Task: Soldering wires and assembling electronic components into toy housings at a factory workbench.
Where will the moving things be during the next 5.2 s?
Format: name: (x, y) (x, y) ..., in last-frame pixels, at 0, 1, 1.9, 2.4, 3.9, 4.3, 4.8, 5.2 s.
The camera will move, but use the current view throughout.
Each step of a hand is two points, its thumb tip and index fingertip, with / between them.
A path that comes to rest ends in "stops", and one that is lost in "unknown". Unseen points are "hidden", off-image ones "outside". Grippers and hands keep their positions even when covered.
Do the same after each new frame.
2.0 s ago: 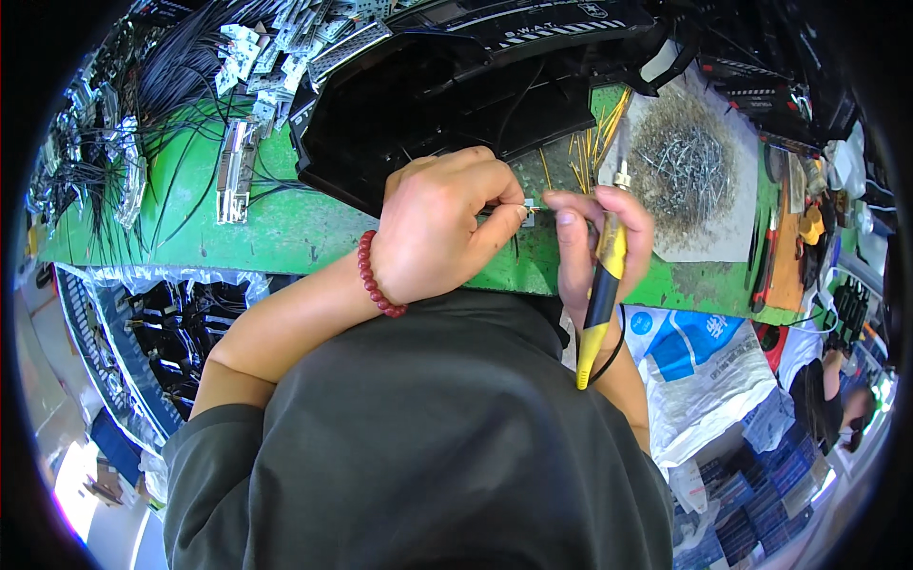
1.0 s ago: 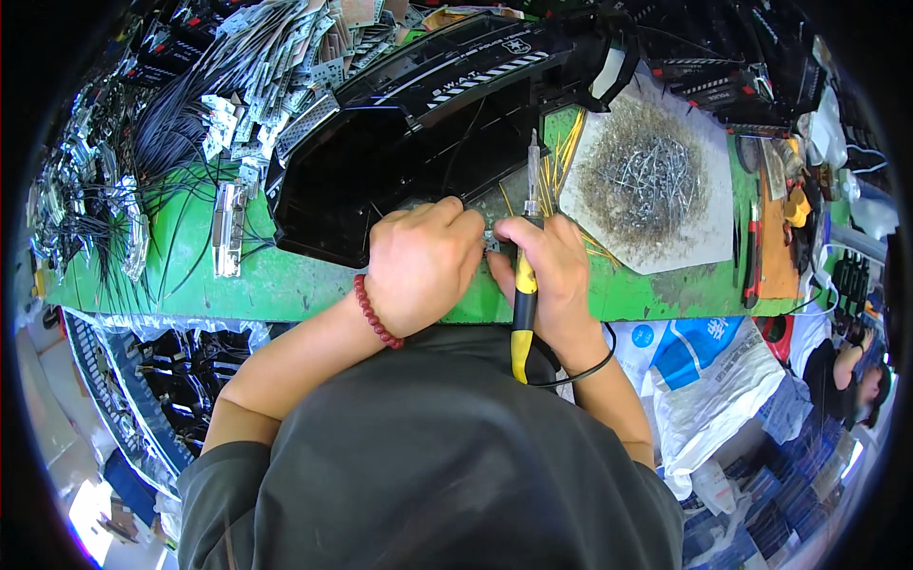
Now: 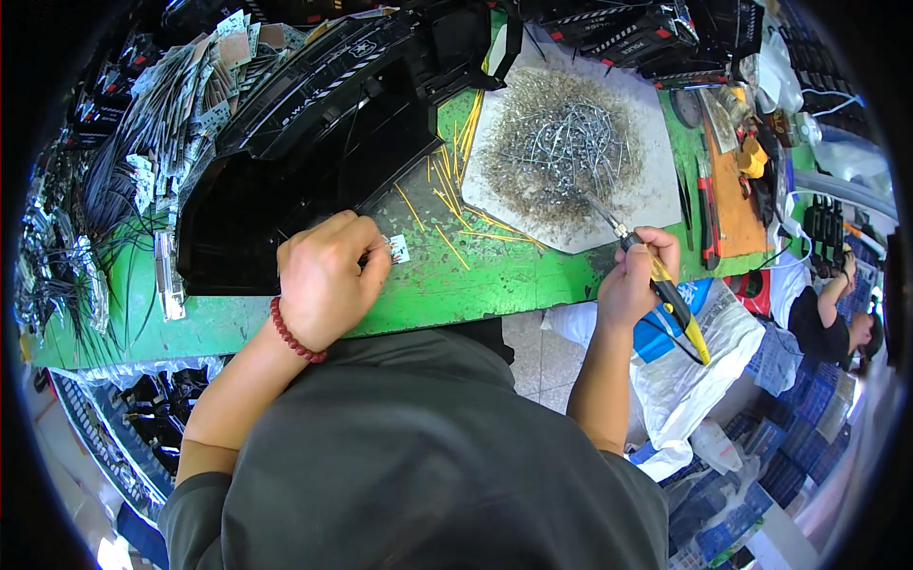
yellow and black soldering iron: (662, 285) (657, 280) (530, 290) (526, 289) (525, 301) (517, 300) (480, 288) (527, 302)
right hand: (632, 243)/(638, 234) (633, 240)/(644, 233) (480, 275)/(496, 256) (481, 279)/(498, 256) (478, 289)/(496, 268) (474, 288)/(497, 251) (447, 253)/(437, 245) (489, 295)/(494, 233)

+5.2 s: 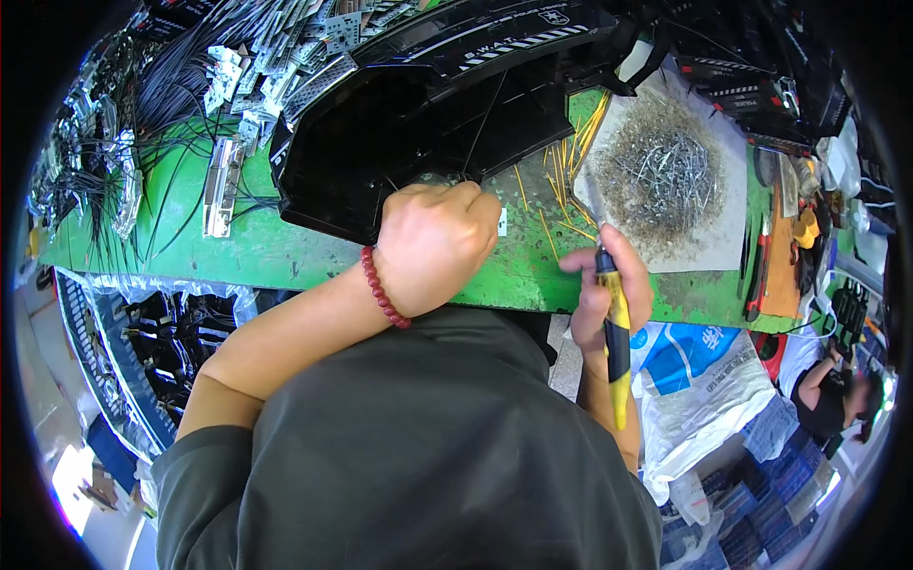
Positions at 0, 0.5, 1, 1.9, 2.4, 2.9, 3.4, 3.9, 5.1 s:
yellow and black soldering iron: (615, 306) (585, 314) (598, 319) (577, 284) (552, 280) (565, 284) (594, 308) (607, 308) (585, 302)
small white circuit board with wires: (502, 222) (502, 219) (501, 222) (519, 231) (503, 215) (507, 220) (519, 225) hidden (517, 227)
left hand: (483, 216)/(471, 226) (482, 218)/(471, 226) (483, 219)/(471, 227) (484, 245)/(499, 215) (475, 226)/(483, 212) (473, 249)/(502, 234) (507, 260)/(511, 246) (517, 262)/(511, 264) (496, 256)/(496, 252)
right hand: (585, 291)/(595, 232) (546, 287)/(564, 271) (563, 299)/(582, 278) (527, 237)/(553, 223) (519, 241)/(527, 228) (531, 243)/(537, 228) (528, 271)/(577, 250) (538, 279)/(591, 249) (541, 266)/(567, 242)

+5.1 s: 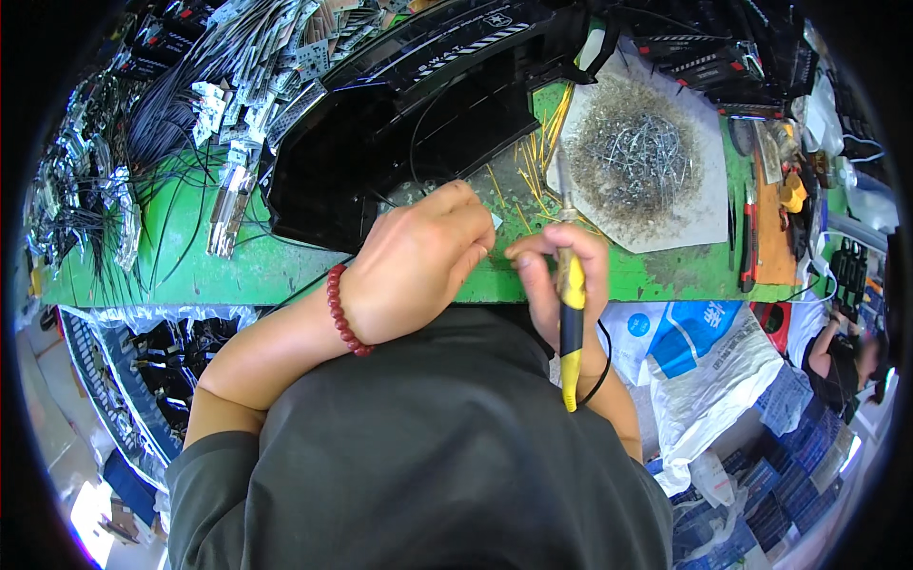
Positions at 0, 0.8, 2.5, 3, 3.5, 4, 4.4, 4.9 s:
yellow and black soldering iron: (571, 288) (596, 316) (584, 312) (598, 316) (598, 311) (560, 294) (563, 297) (712, 306)
black SWAT toy car housing: (421, 114) (421, 114) (421, 114) (421, 114) (421, 114) (421, 114) (421, 114) (504, 128)
small white circuit board with wires: (495, 222) (490, 226) hidden (494, 224) (490, 223) (495, 238) (486, 236) (639, 237)
chrome toy light piece with black wires: (230, 211) (230, 211) (230, 211) (230, 211) (230, 211) (230, 211) (242, 217) (180, 220)
left hand: (479, 252)/(478, 247) (467, 235)/(464, 230) unknown
right hand: (524, 258)/(546, 231) (558, 296)/(576, 280) (541, 296)/(560, 280) (555, 301)/(572, 285) (560, 290)/(578, 273) (512, 249)/(523, 235) (489, 241)/(528, 228) (658, 237)/(734, 220)

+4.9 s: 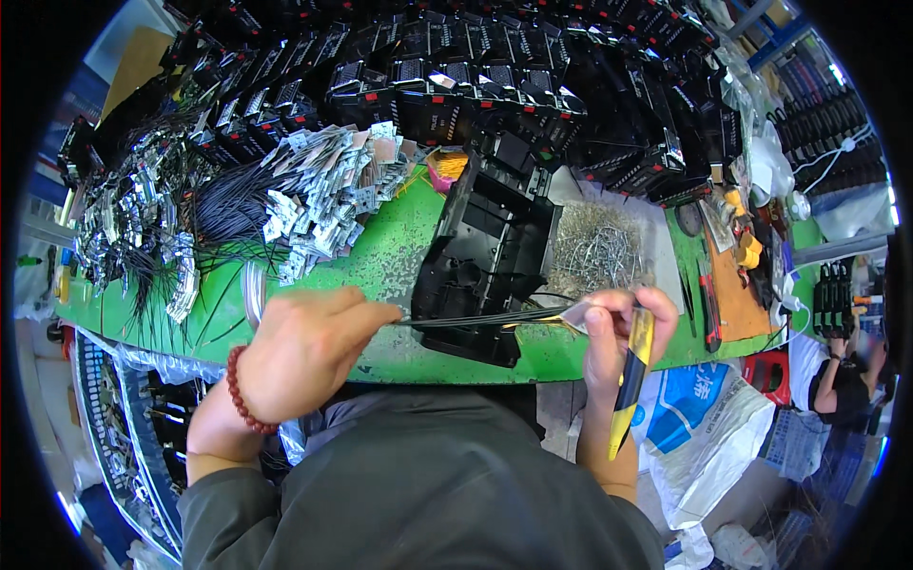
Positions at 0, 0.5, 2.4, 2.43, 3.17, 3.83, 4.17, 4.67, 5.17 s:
yellow and black soldering iron: (638, 349) (625, 396) (555, 359) (561, 362) (542, 361) (516, 347) (556, 343) (605, 363) (663, 348)
black SWAT toy car housing: (485, 256) (482, 268) (249, 429) (245, 429) hidden hidden hidden hidden hidden
small white circuit board with wires: (578, 315) (589, 340) hidden hidden hidden hidden hidden hidden hidden
chrome toy light piece with black wires: (254, 292) (479, 156) (208, 399) (208, 399) hidden hidden hidden hidden hidden
small white circuit board with wires: hidden hidden hidden hidden (284, 207) (471, 330) (448, 322) stops
short yellow wire: hidden hidden hidden hidden hidden hidden hidden (504, 273) (486, 287)
left hand: (367, 325)/(393, 309) (459, 209)/(456, 197) (244, 427)/(241, 432) (236, 434)/(230, 439) (280, 240)/(269, 230) (352, 332)/(355, 322) (381, 327)/(386, 315) (481, 307)/(482, 299) (433, 332)/(439, 325)
right hand: (590, 312)/(642, 287) (594, 345)/(629, 339) (532, 336)/(544, 307) (535, 337)/(547, 309) (515, 339)/(522, 315) (479, 327)/(487, 302) (521, 315)/(532, 293) (588, 344)/(592, 320) (645, 319)/(648, 311)

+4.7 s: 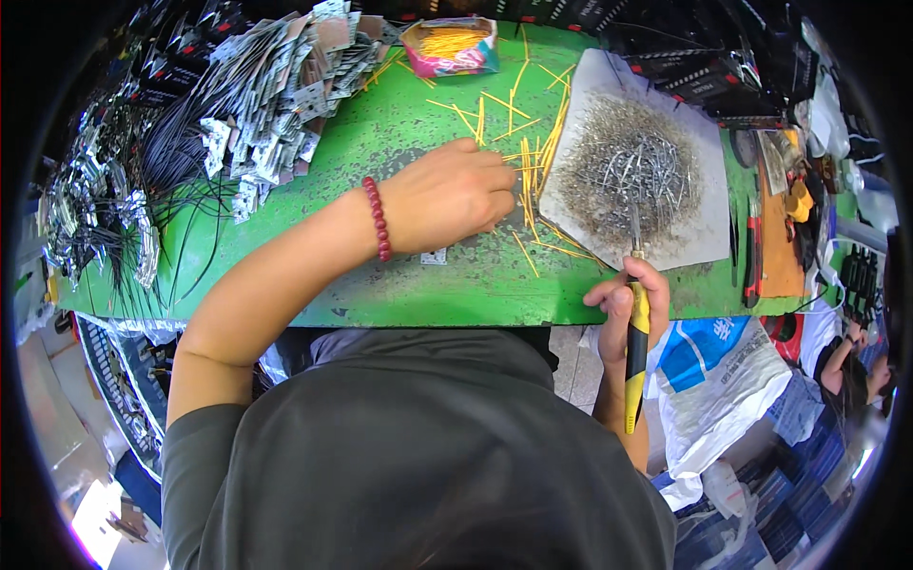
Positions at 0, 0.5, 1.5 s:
yellow and black soldering iron: (638, 316) (704, 302) (581, 323)
small white circuit board with wires: (434, 254) (434, 247) (458, 241)
short yellow wire: (514, 182) (490, 202) (440, 247)
left hand: (483, 227)/(484, 216) (421, 261)/(428, 254) (429, 263)/(426, 262)
right hand: (620, 291)/(627, 256) (688, 261)/(693, 251) (541, 307)/(559, 285)

